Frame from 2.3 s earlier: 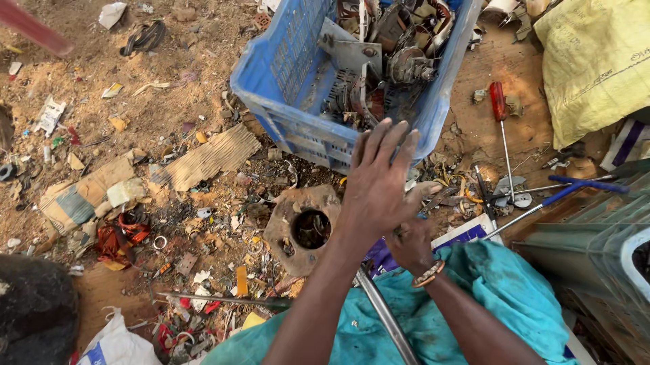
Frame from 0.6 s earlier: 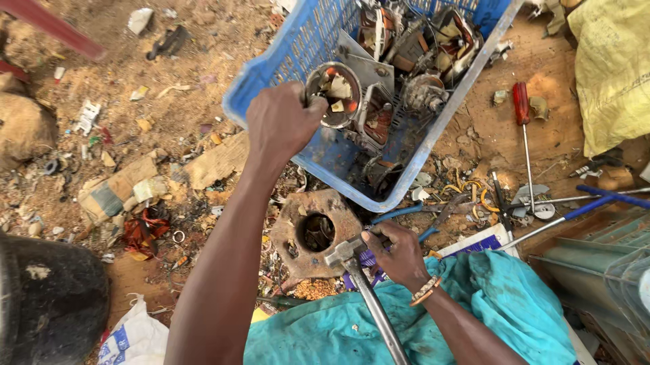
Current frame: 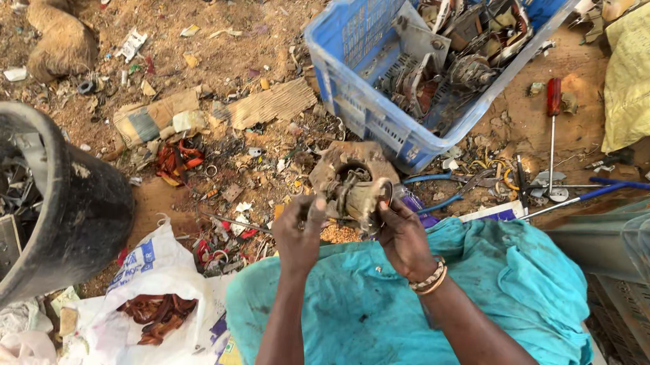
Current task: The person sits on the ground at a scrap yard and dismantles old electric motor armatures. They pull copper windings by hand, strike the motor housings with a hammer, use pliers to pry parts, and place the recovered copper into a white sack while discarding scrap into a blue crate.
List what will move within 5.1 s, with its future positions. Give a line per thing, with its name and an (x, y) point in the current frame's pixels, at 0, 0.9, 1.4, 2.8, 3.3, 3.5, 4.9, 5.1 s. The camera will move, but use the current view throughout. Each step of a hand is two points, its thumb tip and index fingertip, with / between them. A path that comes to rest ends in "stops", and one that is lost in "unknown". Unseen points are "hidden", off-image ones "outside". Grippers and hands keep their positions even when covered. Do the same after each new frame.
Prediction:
steel hammer: (400, 230) (396, 237) (378, 199) (346, 212) (334, 216) (366, 195) (350, 195) (378, 205)
small motor with copper windings: (353, 200) (321, 203) stops
left hand: (322, 201)/(318, 198) (318, 227)/(309, 196) (311, 215)/(300, 190) (296, 191)/(298, 198) (295, 188)/(298, 200) (294, 191)/(294, 197) stops
right hand: (382, 203)/(373, 189) (387, 241)/(392, 248) (377, 239)/(388, 221) (355, 237)/(366, 209) (346, 237)/(353, 206) (368, 237)/(390, 200) (361, 236)/(380, 199) (359, 229)/(380, 200)

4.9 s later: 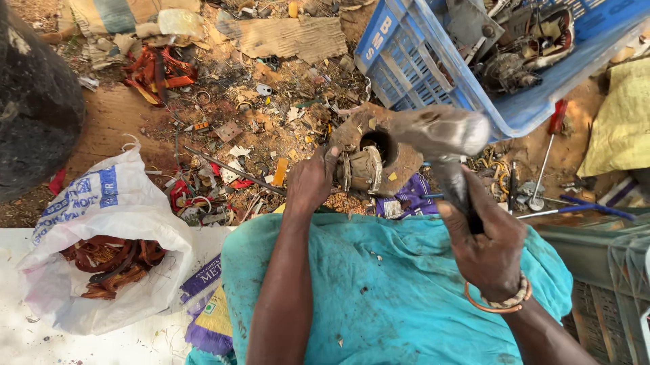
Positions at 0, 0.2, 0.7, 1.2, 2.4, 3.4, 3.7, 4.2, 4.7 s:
steel hammer: (449, 167) (486, 184) (485, 189) (479, 189) (423, 218) (430, 233) stops
small motor with copper windings: (361, 169) (360, 168) (360, 170) (359, 169) (358, 174) (236, 120) (232, 121) (260, 114) (290, 131)
small metal housing fragment: hidden hidden hidden hidden hidden (332, 96) (370, 144) (390, 148) hidden
left hand: (335, 148)/(327, 158) (334, 148)/(323, 157) (332, 149)/(324, 159) (329, 150)/(323, 156) (338, 155)/(321, 157) (212, 147)/(235, 141) (210, 147)/(232, 150) (239, 148)/(255, 143) (245, 128)/(253, 129)
right hand: (449, 211)/(472, 178) (447, 204)/(474, 178) (442, 205)/(462, 184) (447, 205)/(460, 191) (426, 223)/(418, 225) (328, 102)/(326, 102) (352, 159)/(357, 155) (399, 131)/(389, 131) (157, 100)/(197, 3)

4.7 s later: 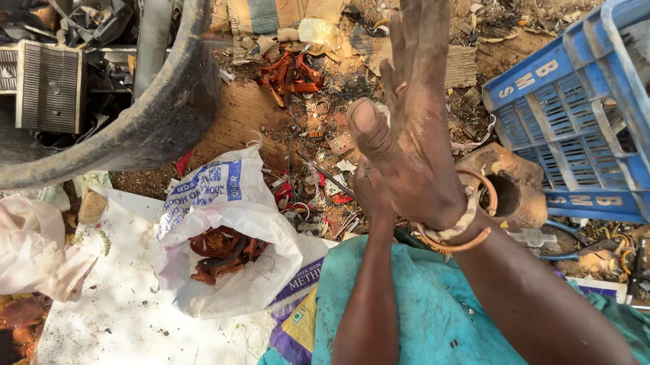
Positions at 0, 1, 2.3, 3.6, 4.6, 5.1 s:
steel hammer: (533, 241) (554, 289) (568, 256) (585, 287) (612, 294) (612, 294)
small motor with copper windings: (405, 159) (478, 216) (451, 215) (442, 218) (424, 210) (443, 214)
broken metal end cap: hidden hidden hidden hidden (519, 244) (294, 110)
left hand: (366, 149)/(364, 148) (465, 211)/(462, 195) (428, 206)/(439, 193) (430, 203)/(428, 182) (415, 184)/(414, 178) (425, 179)/(411, 181)
right hand: (376, 135)/(438, 36) (512, 263)/(532, 242) (530, 257)/(561, 226) (543, 288)/(534, 266) (548, 252)/(526, 229) (442, 205)/(490, 127)

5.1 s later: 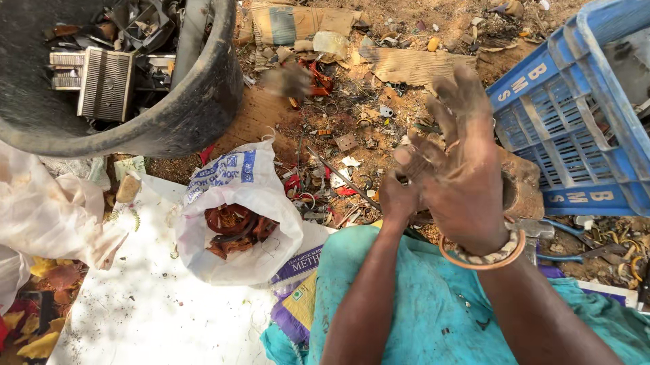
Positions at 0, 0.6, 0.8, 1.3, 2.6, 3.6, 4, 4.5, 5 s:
small motor with copper windings: (438, 204) (462, 206) (453, 209) (477, 197) (468, 193) (479, 202) (480, 208) (486, 211) (484, 213)
blue-handled pliers: (579, 243) (579, 243) (579, 243) (579, 243) outside (490, 289) (512, 288) (486, 289) (503, 282)
left hand: (421, 170)/(410, 174) (444, 183)/(445, 179) (441, 179)/(444, 178) (470, 219)/(452, 171) (464, 213)/(454, 170) (473, 227)/(459, 182) (477, 233)/(464, 185) (479, 234)/(472, 190) (470, 228)/(476, 192)
right hand: (409, 165)/(451, 99) (495, 221)/(479, 205) (483, 216)/(482, 211) (500, 202)/(501, 207) outside (511, 327)/(468, 288) (516, 330)/(490, 286) (505, 332)/(470, 297) (496, 331)/(487, 298)

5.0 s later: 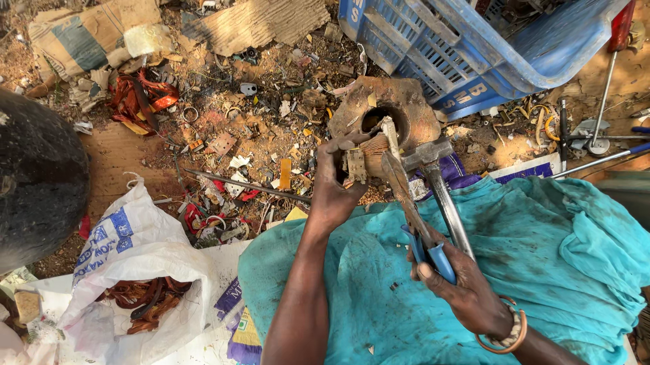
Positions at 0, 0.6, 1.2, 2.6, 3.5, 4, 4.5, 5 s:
small motor with copper windings: (372, 157) (373, 168) (392, 183) (377, 172) (379, 176) (381, 174) (449, 217) (448, 237)
blue-handled pliers: (414, 218) (418, 249) (426, 247) (497, 156) stops
small metal bearing bracket: hidden hidden hidden (353, 171) (349, 160) (324, 161) (279, 147) (275, 153)
left hand: (369, 176)/(352, 141) (360, 188)/(352, 172) (377, 201)/(370, 180) (369, 177)/(350, 147) (335, 156)/(357, 147) (307, 146)/(323, 143) (268, 145)/(272, 128) (297, 150)/(254, 128)
right hand: (421, 271)/(411, 235) (454, 297)/(440, 267) (467, 282)/(444, 290) (371, 199)/(387, 142) (368, 203)/(397, 146) (375, 198)/(398, 143) (453, 231)/(461, 182) (452, 254)/(462, 203)

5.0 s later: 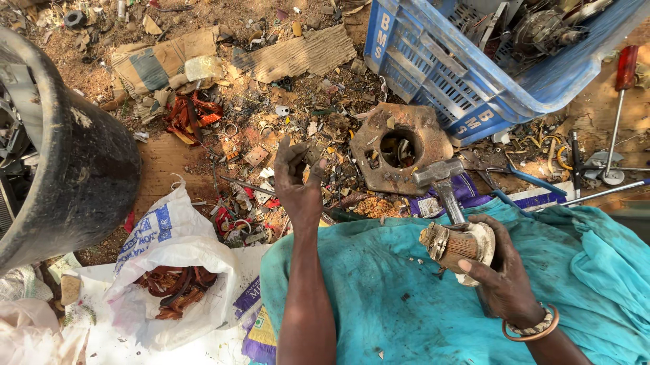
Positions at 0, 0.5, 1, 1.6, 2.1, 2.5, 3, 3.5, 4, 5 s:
small motor with copper windings: (459, 249) (466, 265) (467, 250) (409, 205) (335, 175) (349, 174) (327, 180) (331, 174) (336, 184) (347, 201)
cream plastic insulator: hidden hidden hidden (418, 187) (415, 157) (362, 194) (367, 196) (388, 193) (583, 188) hidden
left hand: (322, 161)/(287, 140) (217, 190)/(207, 189) (70, 234)/(25, 236) (387, 195)/(383, 185) (310, 162)/(315, 158) (325, 158)/(324, 152) (281, 164)/(286, 164) (292, 161)/(293, 156) (307, 161)/(309, 162) (306, 162)/(303, 169)
right hand: (462, 264)/(473, 219) (472, 277)/(479, 235) (471, 264)/(484, 220) (432, 198)/(435, 182) (431, 154)/(426, 146) (359, 191)/(360, 176) (365, 194)/(367, 179) (395, 188)/(391, 174) (574, 203)/(560, 176) (369, 214)/(378, 207)

